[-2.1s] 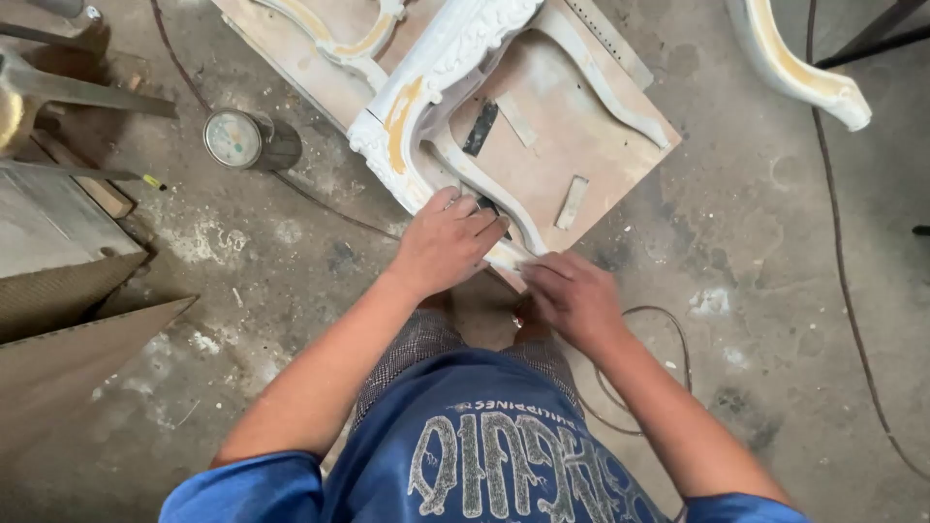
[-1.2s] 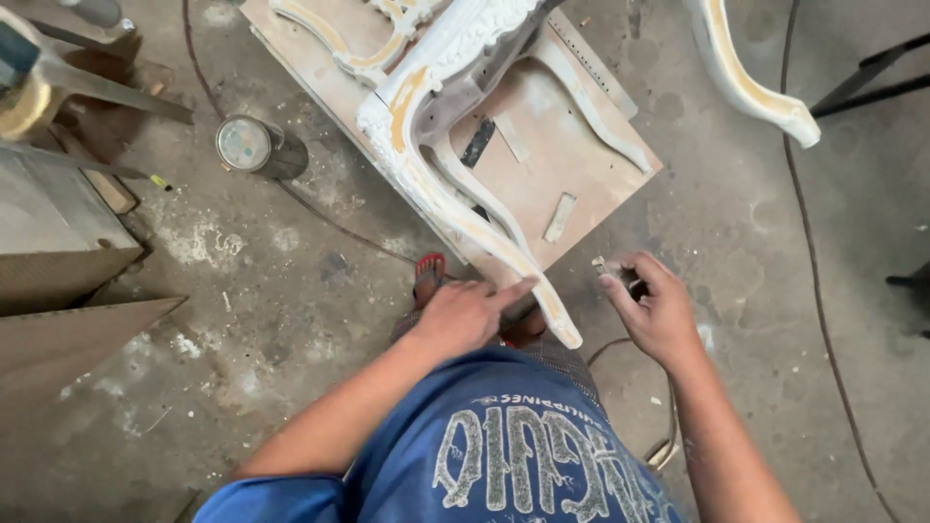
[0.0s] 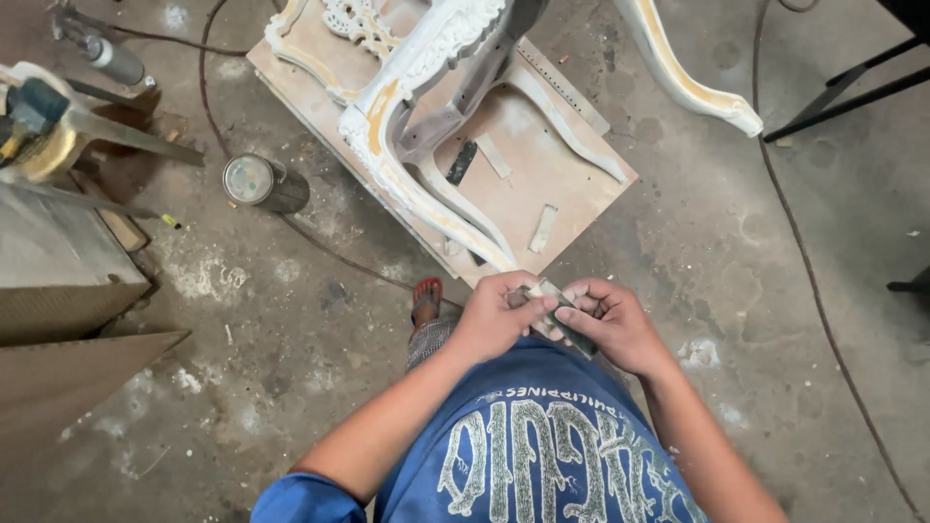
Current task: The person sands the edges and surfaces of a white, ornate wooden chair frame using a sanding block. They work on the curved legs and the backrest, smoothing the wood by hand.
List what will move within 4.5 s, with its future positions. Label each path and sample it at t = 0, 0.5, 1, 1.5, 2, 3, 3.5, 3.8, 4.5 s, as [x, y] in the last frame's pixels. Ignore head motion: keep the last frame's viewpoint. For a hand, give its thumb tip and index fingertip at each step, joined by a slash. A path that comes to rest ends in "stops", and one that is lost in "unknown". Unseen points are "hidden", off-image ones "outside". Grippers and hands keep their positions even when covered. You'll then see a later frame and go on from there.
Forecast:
folded dark sandpaper block: [561, 315] [520, 301] [540, 296] [583, 325] [601, 329] [588, 302] stops
small sandpaper piece: hidden hidden hidden hidden [517, 241] [521, 279] stops
left hand: [552, 303]/[547, 296] [518, 328]/[506, 318] [525, 303]/[543, 291] [566, 329]/[580, 322] [516, 262]/[534, 258] [526, 299]/[533, 302] [523, 295]/[530, 297] [528, 296]/[531, 300] [530, 299]/[535, 304]
right hand: [558, 314]/[559, 305] [519, 312]/[524, 317] [520, 307]/[543, 285] [565, 324]/[569, 323] [594, 311]/[601, 313] [585, 277]/[585, 293] [583, 280]/[582, 297] stops

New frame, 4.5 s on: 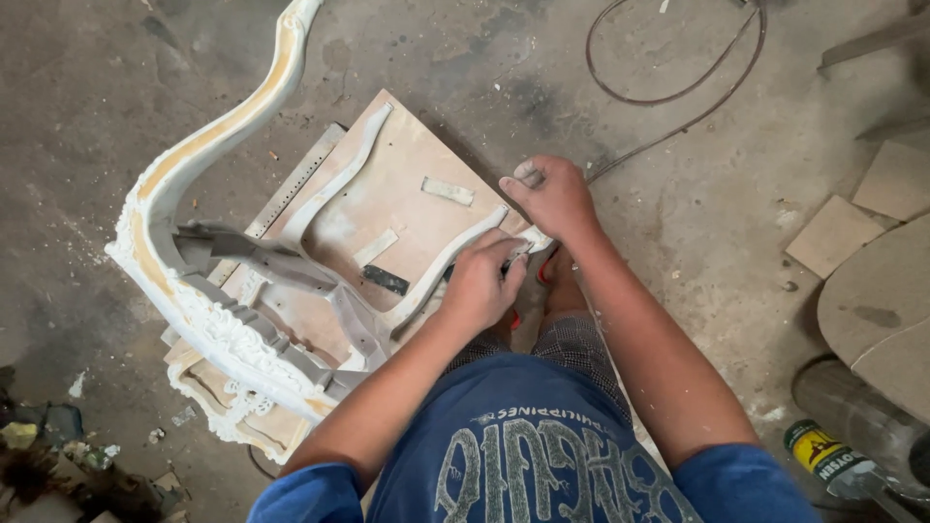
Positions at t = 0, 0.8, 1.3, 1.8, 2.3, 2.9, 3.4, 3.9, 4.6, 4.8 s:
folded dark sandpaper block: [529, 174] [515, 344] [575, 240] [548, 239] [538, 243] [546, 248] [535, 242] [532, 234] [527, 238] [539, 251]
small sandpaper piece: [506, 266] [461, 348] hidden hidden hidden hidden hidden [355, 346] stops
left hand: [525, 255]/[531, 246] [490, 341]/[487, 340] [461, 413]/[447, 388] [349, 383]/[338, 377] [366, 375]/[354, 361] [366, 372]/[361, 360] [364, 373]/[360, 355] stops
right hand: [504, 184]/[518, 175] [528, 355]/[519, 328] [559, 243]/[570, 252] [533, 242]/[553, 246] [525, 239]/[535, 251] [535, 251]/[548, 266] [518, 246]/[532, 261] [514, 248]/[533, 259] [522, 251]/[537, 262] [543, 261]/[551, 269]

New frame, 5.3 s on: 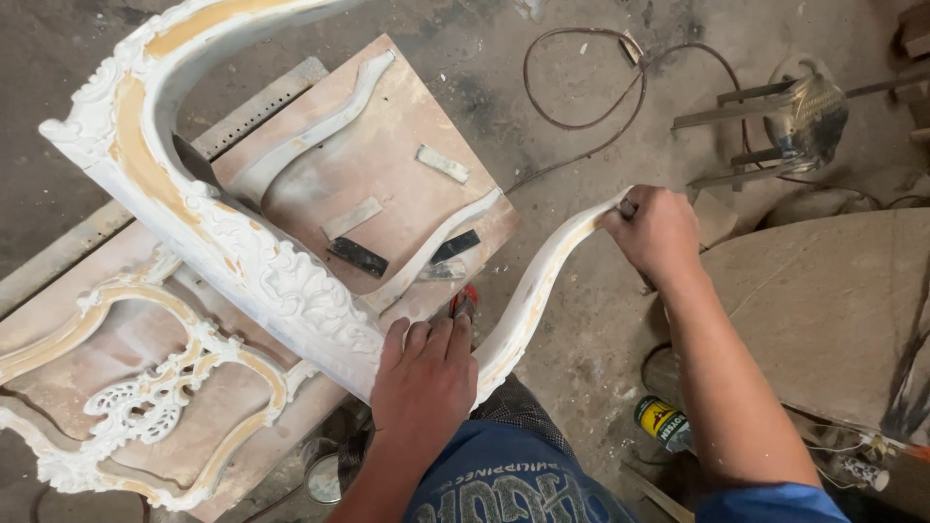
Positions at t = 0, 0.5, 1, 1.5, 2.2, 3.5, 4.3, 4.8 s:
folded dark sandpaper block: [628, 209] [678, 221] [681, 248] [662, 240] [630, 227] hidden hidden hidden
left hand: [467, 347]/[462, 317] [465, 347]/[462, 320] [485, 341]/[465, 320] [479, 334]/[454, 333] [472, 338]/[446, 340] stops
right hand: [598, 220]/[633, 232] [663, 196]/[670, 207] [670, 255]/[667, 249] [662, 208]/[650, 202] [642, 216]/[635, 224] [680, 191]/[672, 181] [650, 203]/[648, 203] [643, 205]/[635, 211]

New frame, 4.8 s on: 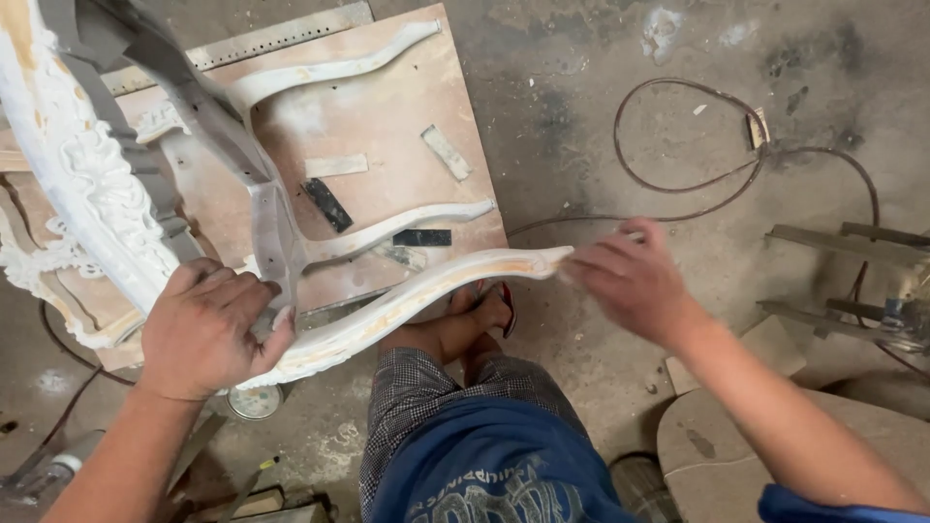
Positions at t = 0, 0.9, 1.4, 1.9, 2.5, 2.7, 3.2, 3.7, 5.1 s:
right hand: [575, 267]/[558, 267] [572, 268]/[564, 265] [603, 259]/[590, 251] [574, 256]/[559, 227] [567, 265]/[563, 246] [566, 261]/[564, 246] [572, 260]/[572, 241] [569, 260]/[565, 246] [547, 251]/[557, 243]

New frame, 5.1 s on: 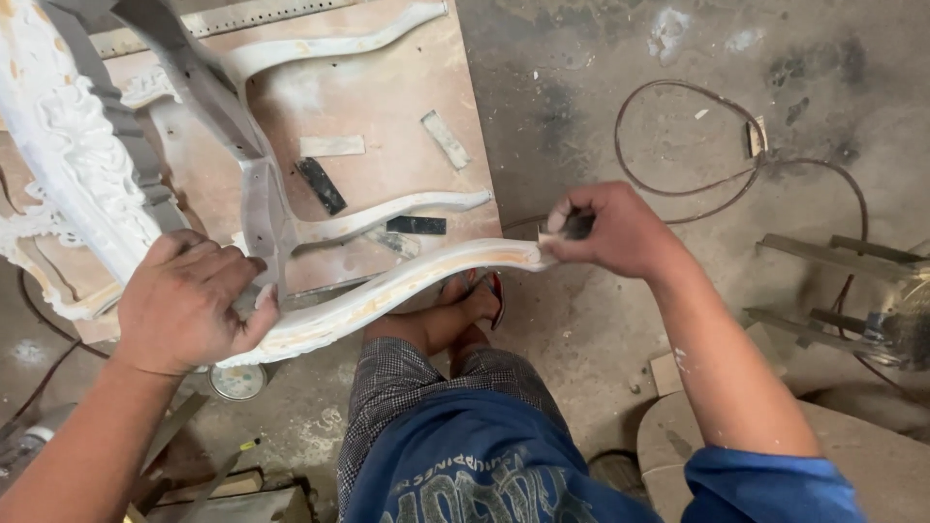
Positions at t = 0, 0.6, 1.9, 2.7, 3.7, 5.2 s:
folded dark sandpaper block: [571, 228] [579, 235] [576, 237] [574, 249] [644, 292] [404, 402]
small sandpaper piece: hidden hidden hidden [254, 296] [251, 295] [373, 378]
left hand: [272, 288]/[250, 282] [271, 284]/[251, 280] [276, 287]/[250, 286] [265, 284]/[250, 283] [262, 285]/[238, 291] [399, 396]/[385, 363]
right hand: [542, 247]/[552, 239] [552, 257]/[558, 243] [547, 237]/[556, 244] [551, 262]/[558, 233] [636, 297]/[643, 280] [397, 426]/[404, 405]

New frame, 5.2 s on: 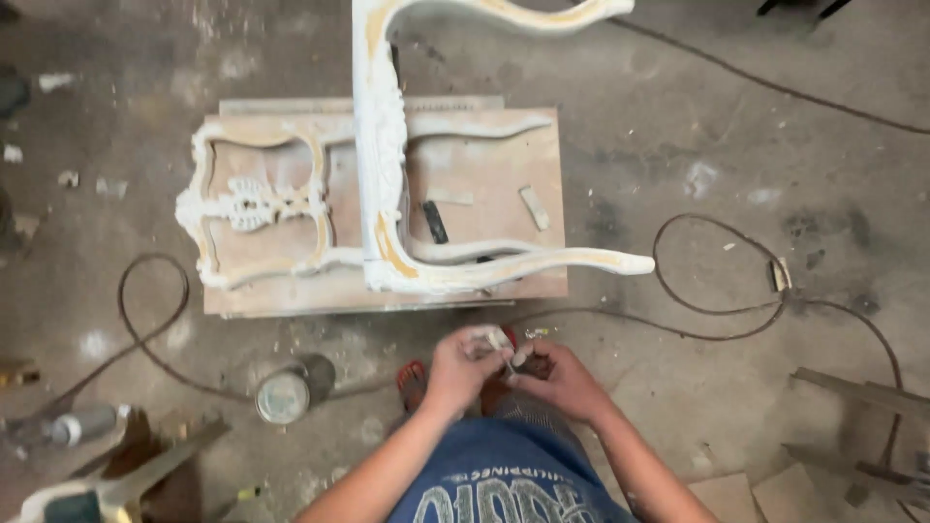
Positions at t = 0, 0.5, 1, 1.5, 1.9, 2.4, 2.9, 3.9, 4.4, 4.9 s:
folded dark sandpaper block: [511, 363] [457, 398] [402, 432] [441, 398] [524, 412] [610, 373] [598, 265] [686, 233] [665, 227] [666, 226]
small sandpaper piece: [490, 340] hidden hidden hidden hidden hidden hidden [615, 242] [616, 248] [623, 251]
left hand: [511, 355]/[499, 332] [446, 402]/[445, 386] [407, 457]/[405, 442] [426, 403]/[433, 365] [520, 374]/[528, 367] [616, 350]/[606, 357] [604, 283]/[614, 276] [603, 257]/[609, 260] [612, 267]/[615, 267] [620, 258]/[620, 258]
right hand: [504, 381]/[511, 367] [447, 410]/[479, 372] [409, 452]/[411, 448] [435, 409]/[433, 407] [505, 397]/[506, 373] [609, 364]/[587, 356] [580, 375]/[569, 373] [689, 211]/[683, 218] [665, 211]/[659, 223] [653, 207]/[656, 222]

